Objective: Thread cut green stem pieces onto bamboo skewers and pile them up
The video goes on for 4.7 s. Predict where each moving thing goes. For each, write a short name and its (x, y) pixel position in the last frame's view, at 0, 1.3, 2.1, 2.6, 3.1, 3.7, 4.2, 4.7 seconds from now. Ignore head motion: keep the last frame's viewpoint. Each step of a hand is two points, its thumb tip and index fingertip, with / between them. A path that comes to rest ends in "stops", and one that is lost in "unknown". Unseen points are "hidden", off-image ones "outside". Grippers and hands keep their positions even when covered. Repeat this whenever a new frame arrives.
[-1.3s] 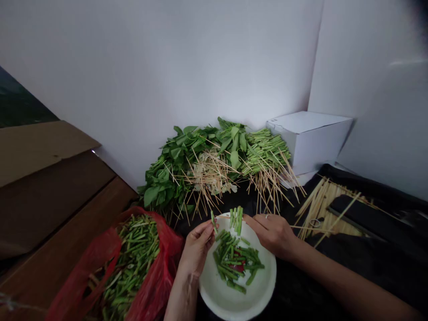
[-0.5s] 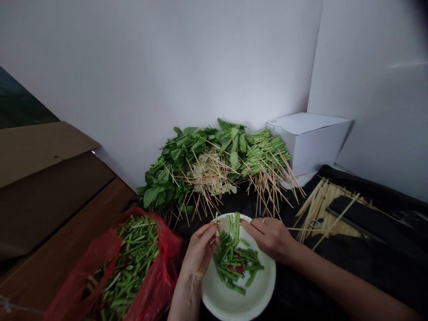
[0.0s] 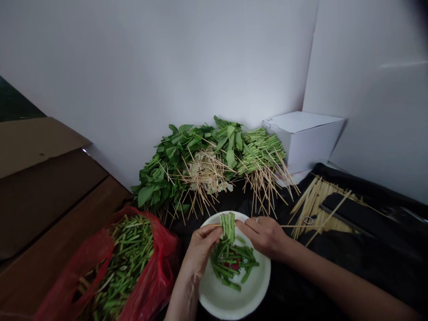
cut green stem piece: (223, 226) (226, 215) (225, 218) (224, 219) (225, 219) (225, 221) (224, 223) (223, 225)
cut green stem piece: hidden (220, 236) (215, 222) (211, 220) (210, 220) (212, 221) (212, 223) (213, 224)
left hand: (224, 230)/(224, 227) (223, 233)/(222, 231) (216, 229)/(213, 219) (213, 224)/(211, 215) (212, 225)/(209, 216) (213, 225)/(210, 217) (215, 227)/(211, 223) (216, 229)/(213, 226)
right hand: (243, 231)/(236, 222) (246, 222)/(240, 213) (246, 226)/(238, 217) (246, 225)/(238, 217) (245, 226)/(238, 217) (245, 227)/(237, 219) (246, 230)/(237, 223) (244, 231)/(237, 226)

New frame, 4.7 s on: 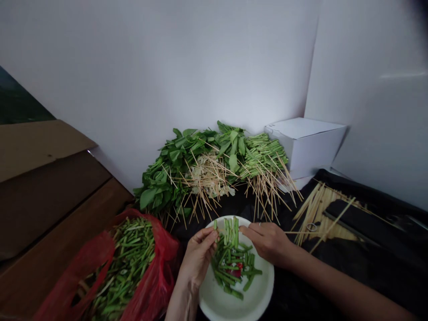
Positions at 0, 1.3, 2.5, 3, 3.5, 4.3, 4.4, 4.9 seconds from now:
cut green stem piece: (216, 229) (225, 228) (225, 227) (224, 228) (225, 227) (224, 228) (225, 227) (224, 231)
cut green stem piece: hidden (238, 258) (211, 230) (211, 230) (211, 229) (214, 229) (214, 228) (221, 232)
left hand: (219, 234)/(216, 231) (235, 257)/(239, 250) (212, 230)/(211, 225) (213, 228)/(212, 222) (212, 227)/(212, 222) (216, 230)/(212, 225) (218, 229)/(214, 225) (223, 232)/(220, 230)

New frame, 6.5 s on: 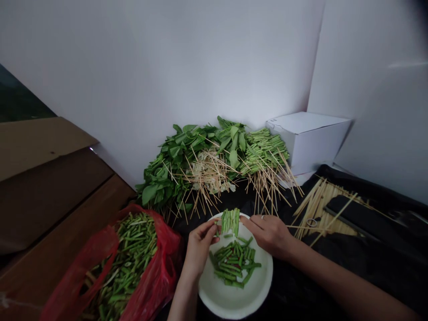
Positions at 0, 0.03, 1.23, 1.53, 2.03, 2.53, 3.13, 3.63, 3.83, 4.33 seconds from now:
cut green stem piece: (217, 229) (216, 228) (213, 221) (212, 222) (220, 230) (222, 221) (221, 221) (222, 215) (221, 219) (219, 226)
cut green stem piece: hidden hidden hidden hidden hidden hidden hidden (230, 247) (218, 226) (210, 222)
left hand: (218, 226)/(218, 220) (217, 225)/(217, 218) (214, 226)/(211, 220) (214, 228)/(212, 226) (221, 231)/(217, 229) (229, 245)/(232, 242) (237, 254)/(243, 252) (236, 252)/(238, 240) (221, 233)/(219, 222) (212, 226)/(210, 219)

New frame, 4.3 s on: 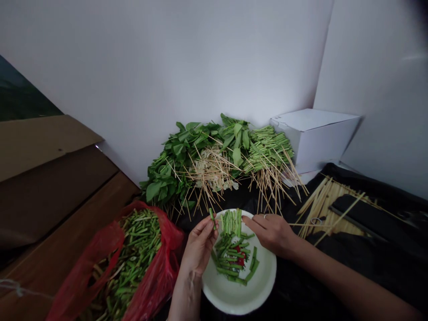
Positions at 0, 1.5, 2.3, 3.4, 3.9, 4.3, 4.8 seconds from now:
bamboo skewer with green stem pieces: (259, 221) (256, 221) (270, 148) hidden hidden hidden hidden
white bowl: (238, 263) (238, 263) (238, 263) (236, 251) (233, 260) stops
black plastic sheet: (336, 267) (336, 267) (336, 267) (336, 267) (336, 267) (336, 267) outside
left hand: (215, 222)/(213, 216) (230, 227)/(230, 223) (207, 216)/(204, 210) (215, 221)/(212, 210) (214, 217)/(213, 210) (214, 217)/(214, 211) (216, 221)/(214, 213)
right hand: (251, 226)/(243, 219) (249, 228)/(240, 219) (296, 178)/(289, 171) (318, 178)/(314, 182) (337, 193)/(328, 193) (381, 242)/(356, 236) (353, 240)/(329, 235)

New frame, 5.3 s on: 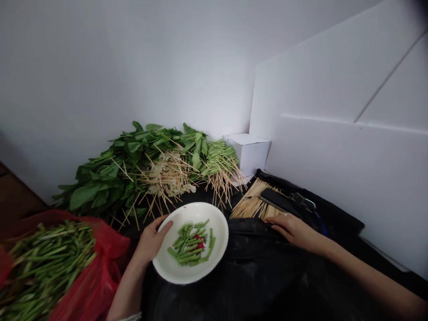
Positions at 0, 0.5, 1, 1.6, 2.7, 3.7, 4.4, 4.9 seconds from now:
bamboo skewer: hidden hidden hidden hidden hidden (222, 201) (202, 242) (207, 210)
black plastic sheet: (269, 265) (274, 267) (276, 276) (270, 279) (232, 273) stops
left hand: (174, 222)/(171, 217) (174, 222)/(170, 218) (174, 223)/(170, 218) (173, 224)/(169, 218) (172, 223)/(168, 218) (171, 222)/(169, 215) (166, 220)/(166, 214) (170, 218)/(173, 215)
right hand: (273, 226)/(266, 224) (274, 223)/(265, 227) (299, 261)/(293, 269) (281, 250)/(275, 256) unknown

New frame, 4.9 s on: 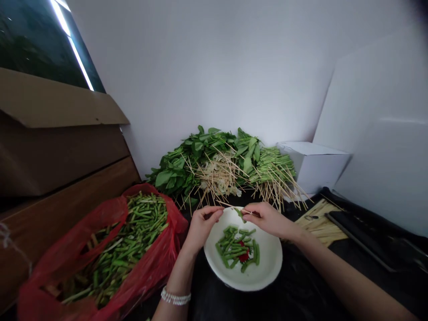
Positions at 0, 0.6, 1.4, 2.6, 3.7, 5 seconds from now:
cut green stem piece: (239, 213) (227, 210) (219, 206) (219, 208) (242, 212) (248, 206)
left hand: (224, 212)/(226, 209) (229, 211)/(227, 212) (220, 206)/(220, 201) (222, 208)/(220, 203) (241, 224)/(239, 218) (227, 211)/(225, 209)
right hand: (244, 217)/(244, 223) (250, 214)/(243, 216) (259, 215)/(245, 210) (259, 216)/(244, 210) (255, 219)/(244, 216) (259, 211)/(251, 211)

